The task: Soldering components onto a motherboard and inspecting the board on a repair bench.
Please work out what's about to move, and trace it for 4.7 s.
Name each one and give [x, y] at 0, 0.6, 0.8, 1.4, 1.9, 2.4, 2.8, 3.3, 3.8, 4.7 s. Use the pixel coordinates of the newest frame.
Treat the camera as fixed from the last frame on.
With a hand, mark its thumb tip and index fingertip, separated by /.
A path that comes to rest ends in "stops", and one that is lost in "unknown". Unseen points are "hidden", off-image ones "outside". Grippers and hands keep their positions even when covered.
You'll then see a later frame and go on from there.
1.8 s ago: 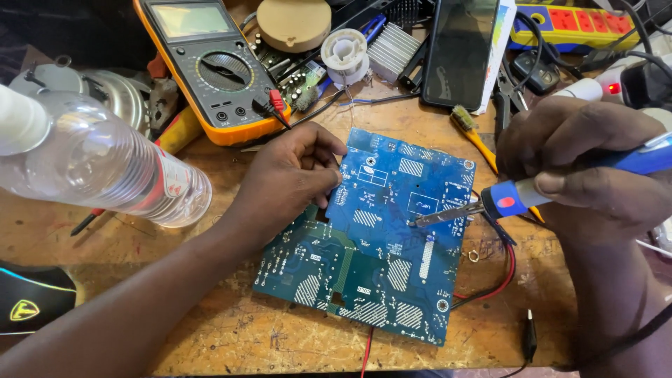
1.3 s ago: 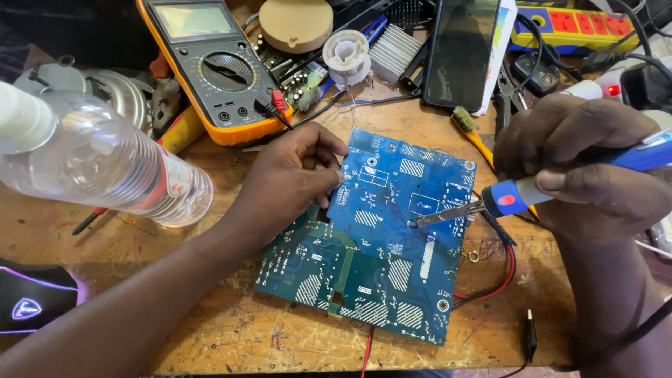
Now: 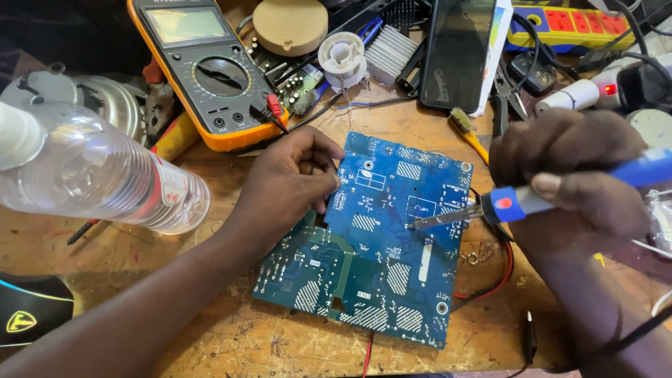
blue soldering iron: [530, 200] [534, 217] [525, 250] [546, 221] [549, 228] [545, 192] [539, 188] [529, 166] [535, 172] outside
right hand: [556, 194]/[565, 182] [558, 208]/[569, 202] [524, 262]/[555, 257] [556, 208]/[574, 198] [549, 215]/[567, 205] [548, 166]/[561, 168] [548, 158]/[548, 155] [529, 141]/[541, 136] [532, 144]/[542, 140] outside

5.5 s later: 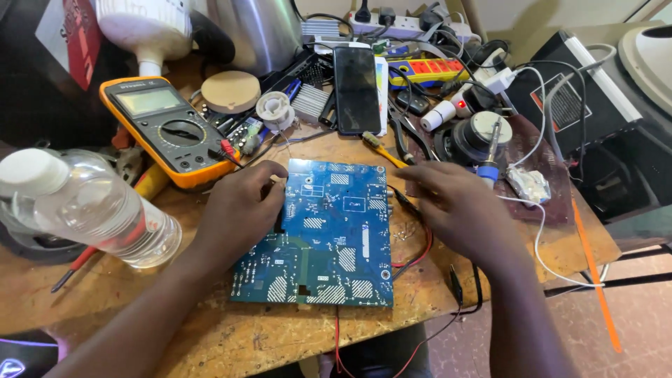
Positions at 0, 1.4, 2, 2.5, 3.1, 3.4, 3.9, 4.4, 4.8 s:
blue motherboard: [323, 234] [338, 124] [343, 140] [310, 218] [287, 285] [278, 307] [294, 240] [299, 175] [289, 155]
red and black test leads with alligator clips: [424, 250] [424, 250] [424, 250] [424, 250] [390, 230] [364, 197] [381, 166] [402, 159] [403, 162]
small white barcode label: hidden hidden [355, 158] [355, 158] [354, 178] [372, 282] stops
left hand: [277, 182]/[285, 168] [279, 186]/[279, 155] [244, 146]/[281, 143] [276, 189]/[270, 175] [281, 247]/[250, 226] [279, 282]/[262, 266] [273, 206]/[276, 204] [245, 157]/[250, 152] [232, 142]/[241, 137]
right hand: [421, 201]/[397, 175] [385, 93]/[375, 88] [398, 150]/[386, 121] [380, 149]/[359, 150] [378, 181]/[352, 174] [368, 130]/[365, 126] [404, 88]/[398, 85] [409, 133]/[384, 124] [343, 262]/[313, 228]

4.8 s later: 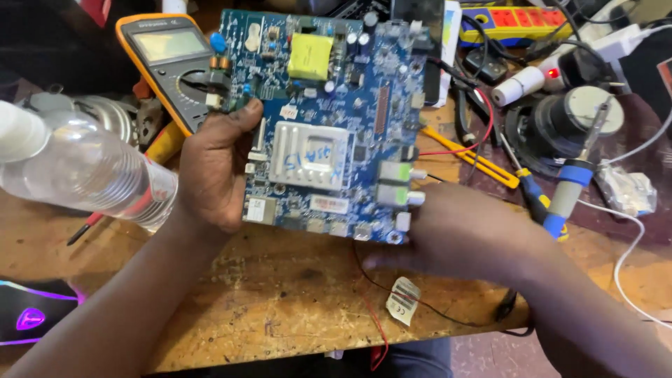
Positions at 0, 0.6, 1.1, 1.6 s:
blue motherboard: [326, 126] [326, 115] [329, 142] [326, 189]
red and black test leads with alligator clips: [467, 147] [469, 162] [467, 165] [486, 193]
left hand: [258, 105]/[269, 98] [247, 99]/[253, 102] [263, 113]/[274, 103] [279, 138]/[260, 146]
right hand: [375, 264]/[345, 218] [397, 233]/[373, 220] [402, 228]/[372, 220] [470, 126]/[457, 129]

